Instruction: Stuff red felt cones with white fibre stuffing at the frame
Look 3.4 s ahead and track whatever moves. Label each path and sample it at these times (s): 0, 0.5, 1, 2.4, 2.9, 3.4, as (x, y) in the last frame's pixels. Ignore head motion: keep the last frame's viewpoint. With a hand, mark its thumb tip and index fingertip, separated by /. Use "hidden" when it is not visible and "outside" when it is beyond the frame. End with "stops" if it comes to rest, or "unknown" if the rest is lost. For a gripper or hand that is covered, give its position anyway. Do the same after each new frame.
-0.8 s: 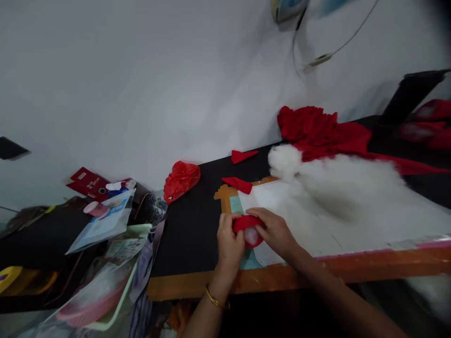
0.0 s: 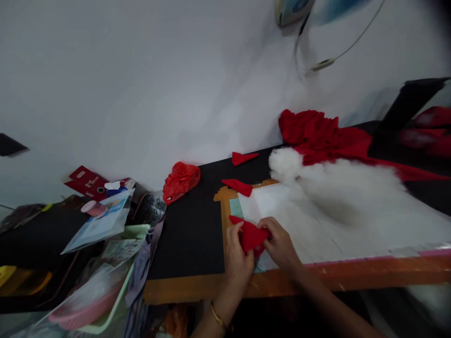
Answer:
stuffed red felt cone: (251, 235) (248, 232) (247, 229) (259, 195) (266, 198) (266, 198)
left hand: (246, 250)/(244, 224) (243, 253)/(246, 234) (263, 266)/(273, 250) unknown
right hand: (264, 238)/(257, 229) (271, 220)/(271, 217) (253, 226)/(256, 228) (257, 218)/(265, 207) (274, 235)/(277, 227) (290, 305)/(285, 296)

